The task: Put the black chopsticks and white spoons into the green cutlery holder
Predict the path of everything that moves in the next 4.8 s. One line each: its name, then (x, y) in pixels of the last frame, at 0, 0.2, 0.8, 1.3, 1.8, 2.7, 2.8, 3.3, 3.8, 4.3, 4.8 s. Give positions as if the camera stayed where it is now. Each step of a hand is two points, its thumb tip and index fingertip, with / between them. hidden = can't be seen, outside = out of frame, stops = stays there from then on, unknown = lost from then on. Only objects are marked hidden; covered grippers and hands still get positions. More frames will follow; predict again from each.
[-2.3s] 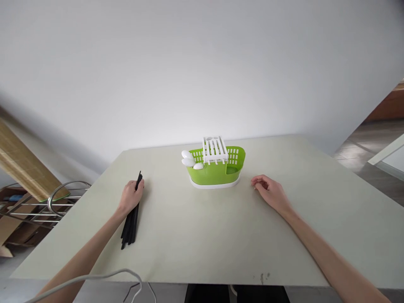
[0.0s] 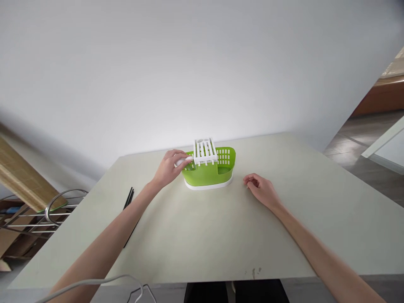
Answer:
white spoon: (188, 160) (189, 158) (165, 140) (146, 194) (153, 205) (148, 206) stops
left hand: (190, 160)/(190, 159) (190, 155)/(191, 158) (150, 131)/(156, 140) (154, 177)/(153, 182) (158, 188)/(156, 191) (182, 152)/(179, 155) stops

